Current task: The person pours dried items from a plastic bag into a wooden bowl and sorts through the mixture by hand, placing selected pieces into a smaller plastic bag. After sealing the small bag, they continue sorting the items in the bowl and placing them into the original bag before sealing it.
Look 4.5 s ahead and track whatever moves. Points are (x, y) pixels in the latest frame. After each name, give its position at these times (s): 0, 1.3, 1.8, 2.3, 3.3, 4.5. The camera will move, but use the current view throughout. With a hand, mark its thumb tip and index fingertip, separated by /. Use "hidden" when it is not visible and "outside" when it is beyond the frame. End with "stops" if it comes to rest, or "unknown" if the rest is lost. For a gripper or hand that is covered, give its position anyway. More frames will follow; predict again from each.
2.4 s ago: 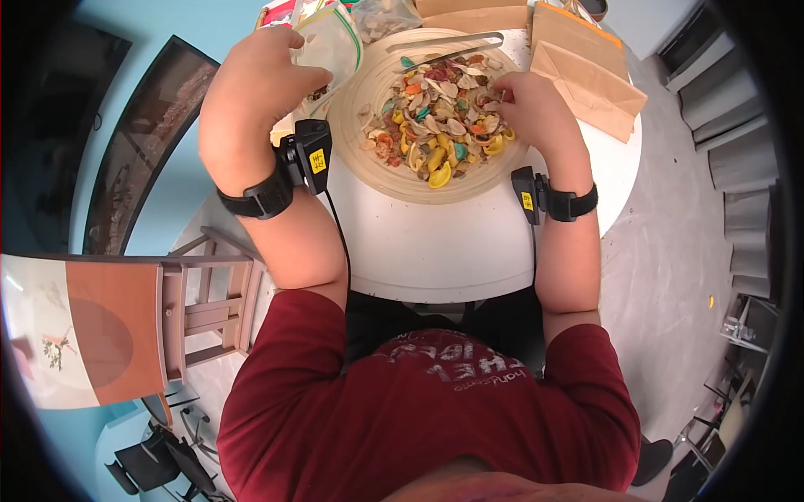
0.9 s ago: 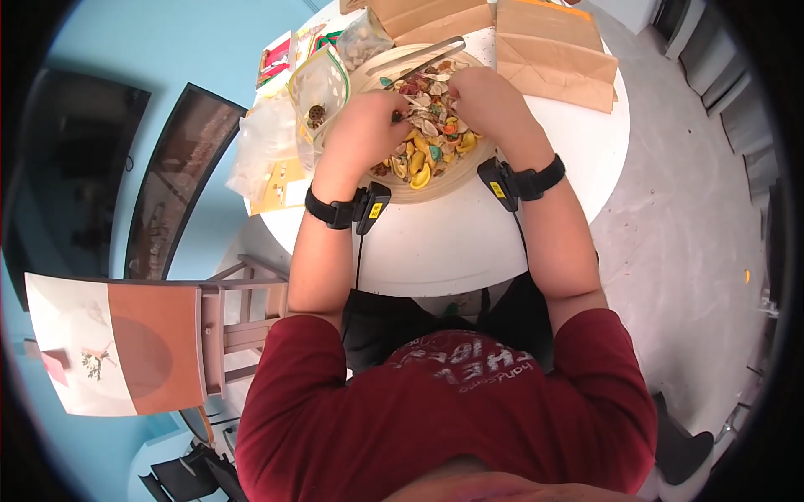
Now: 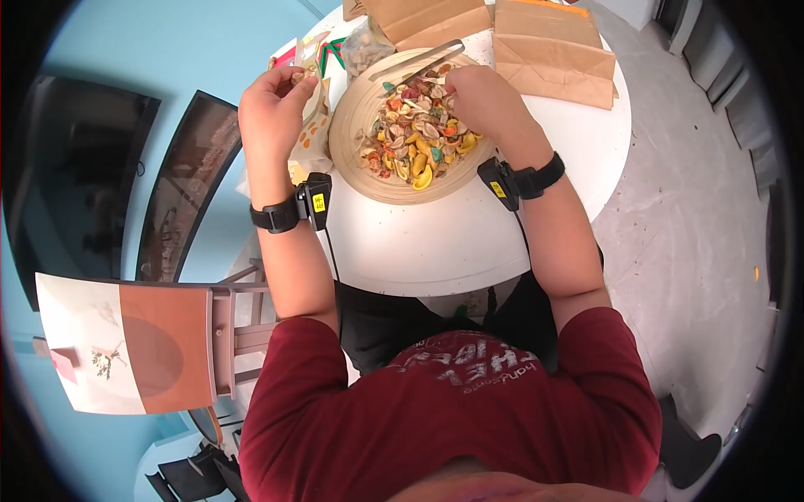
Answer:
left hand: (310, 78)/(301, 74) (351, 154)/(355, 144) (347, 143)/(355, 133) (351, 140)/(358, 120) (362, 146)/(361, 137) (378, 144)/(371, 134)

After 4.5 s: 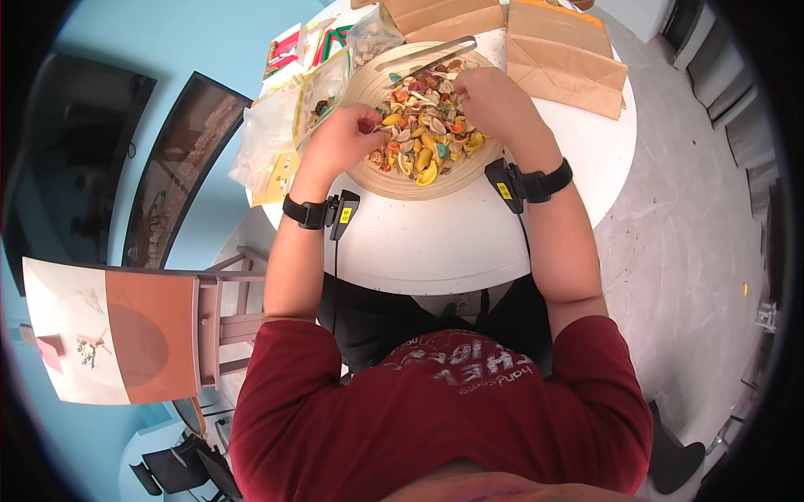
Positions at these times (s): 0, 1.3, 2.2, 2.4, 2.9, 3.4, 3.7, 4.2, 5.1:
clear zip bag with green seal: (322, 98) (322, 98) (331, 91) (316, 101) (284, 119) (222, 140) (185, 174) (180, 199) (178, 215)
pale dried slice: hidden hidden hidden hidden (457, 83) (458, 72) (438, 77) hidden hidden
left hand: (383, 136)/(375, 125) (385, 120)/(380, 109) (321, 94)/(316, 81) (299, 93)/(292, 75) (278, 133)/(288, 111) (253, 147)/(259, 120) (259, 144)/(262, 116) (251, 147)/(253, 123) (240, 148)/(246, 148)
right hand: (469, 94)/(462, 91) (469, 94)/(463, 91) (469, 96)/(463, 93) (469, 94)/(463, 91) (460, 83)/(460, 78) (462, 72)/(462, 70) (440, 78)/(443, 75) (270, 108)/(261, 102) (460, 86)/(451, 69)

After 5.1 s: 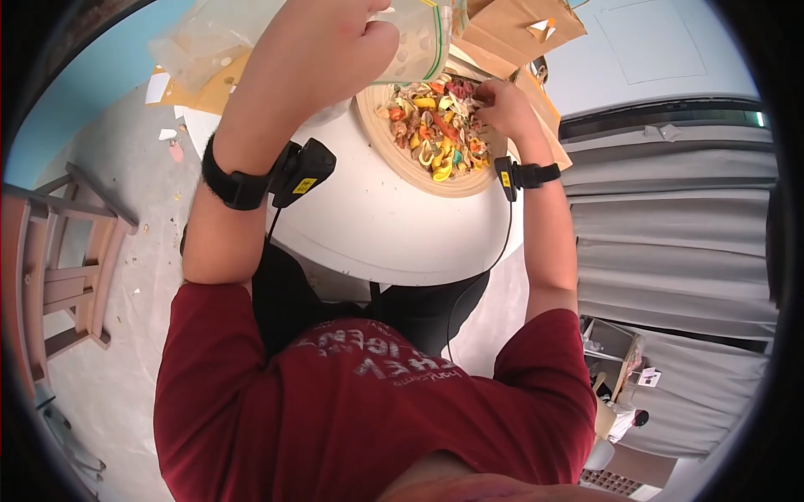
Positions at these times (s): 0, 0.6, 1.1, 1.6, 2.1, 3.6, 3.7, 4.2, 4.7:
clear zip bag with green seal: (404, 45) (412, 49) (414, 56) (422, 66) (424, 68) (388, 39) (390, 39) (371, 30) (373, 29)
pale dried slice: hidden hidden hidden (484, 98) (470, 42) hidden hidden hidden hidden
brown dried piece: hidden hidden hidden hidden hidden (469, 3) (429, 26) hidden hidden
left hand: (376, 23)/(365, 26) (385, 37)/(389, 13) (384, 46)/(386, 16) (397, 62)/(403, 34) (403, 63)/(404, 34) (358, 33)/(362, 0) (360, 33)/outside (334, 26)/outside (336, 27)/outside
right hand: (481, 113)/(479, 95) (475, 113)/(473, 94) (473, 112)/(471, 98) (486, 107)/(485, 100) (469, 61)/(465, 37) (466, 15)/(464, 6) (458, 12)/(454, 3) (421, 89)/(404, 72) (413, 88)/(400, 75)

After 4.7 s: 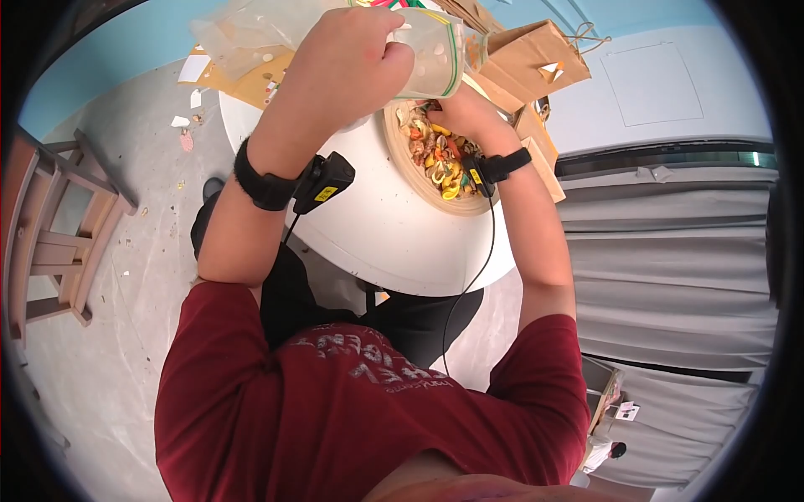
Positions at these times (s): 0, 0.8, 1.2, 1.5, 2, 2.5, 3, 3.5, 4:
clear zip bag with green seal: (421, 55) (426, 59) (424, 58) (423, 57) (424, 59) (435, 68) (418, 54) stops
left hand: (393, 47)/(397, 21) (399, 50)/(400, 23) (396, 49)/(398, 22) (396, 49)/(398, 22) (399, 49)/(401, 22) (410, 57)/(412, 36) (388, 43)/(389, 17) stops
right hand: (432, 113)/(423, 99) (433, 108)/(436, 96) (423, 113)/(417, 91) (421, 106)/(415, 90) (455, 93)/(453, 89) (464, 72)/(459, 56) (430, 111)/(434, 99) (424, 104)/(427, 97) (406, 115)/(408, 98)

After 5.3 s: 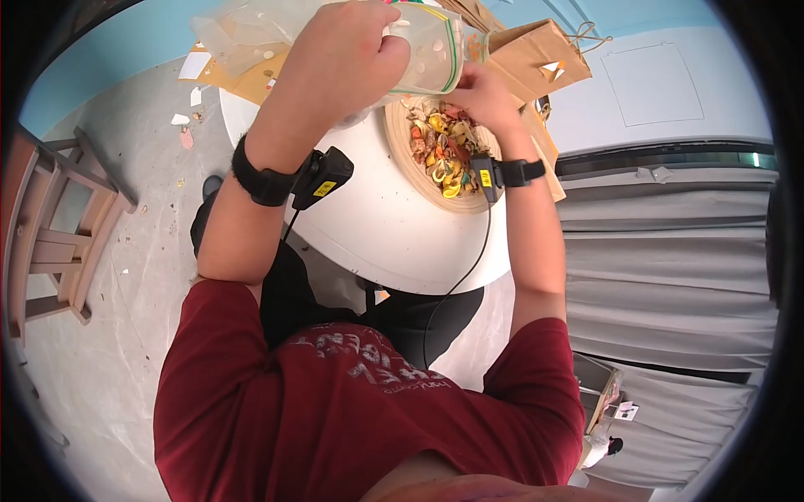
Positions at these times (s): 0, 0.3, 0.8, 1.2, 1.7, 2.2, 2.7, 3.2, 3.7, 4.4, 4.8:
clear zip bag with green seal: (420, 53) (428, 59) (413, 49) (418, 52) (418, 51) (419, 52) (420, 54) (436, 67) (434, 63) (445, 76) (440, 68)
left hand: (389, 40)/(391, 15) (401, 47)/(403, 22) (381, 36)/(383, 9) (388, 39)/(390, 14) (387, 37)/(389, 13) (388, 37)/(391, 13) (389, 39)/(393, 15) (413, 56)/(414, 29) (408, 52)/(409, 23) (422, 66)/(426, 39) (412, 58)/(413, 32)
right hand: (445, 89)/(449, 84) (502, 40)/(504, 30) (422, 115)/(430, 98) (417, 111)/(422, 103) (410, 100)/(410, 85) (414, 106)/(415, 92) (425, 99)/(427, 91) (479, 57)/(477, 39) (465, 129)/(468, 124) (492, 72)/(495, 61) (475, 134)/(478, 123)

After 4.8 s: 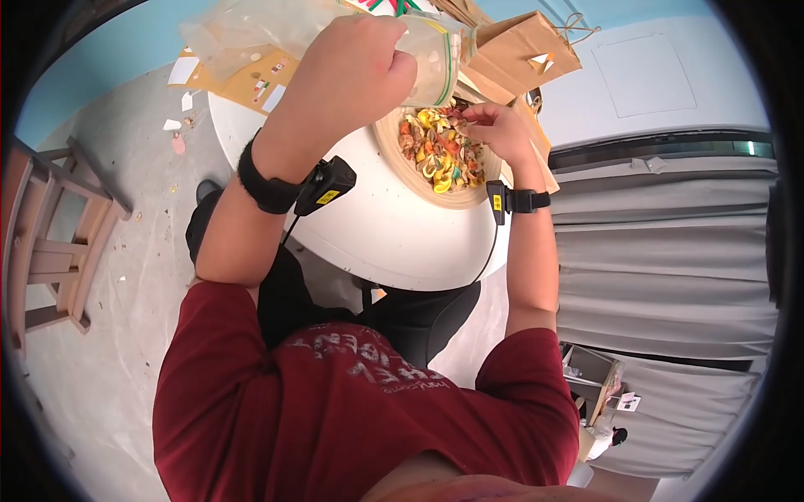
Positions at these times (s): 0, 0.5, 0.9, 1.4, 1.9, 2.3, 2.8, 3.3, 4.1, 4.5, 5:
clear zip bag with green seal: (423, 63) (426, 66) (433, 72) (429, 70) (430, 71) (427, 68) (435, 76) stops
dark red dried piece: hidden (463, 108) (495, 67) (456, 55) hidden hidden hidden hidden hidden hidden hidden
left hand: (395, 54)/(396, 28) (399, 57)/(401, 33) (408, 65)/(410, 40) (406, 64)/(408, 38) (403, 61)/(406, 34) (399, 58)/(396, 49) (410, 67)/(413, 42) (403, 61)/(394, 56) (407, 66)/(409, 41) stops
right hand: (464, 129)/(467, 117) (474, 121)/(475, 112) (495, 89)/(498, 72) (460, 74)/(457, 62) (478, 81)/(474, 69) (440, 126)/(443, 122) (490, 75)/(489, 64) (452, 134)/(446, 126) (468, 138)/(467, 123) (459, 154)/(461, 133) (460, 151)/(459, 138)

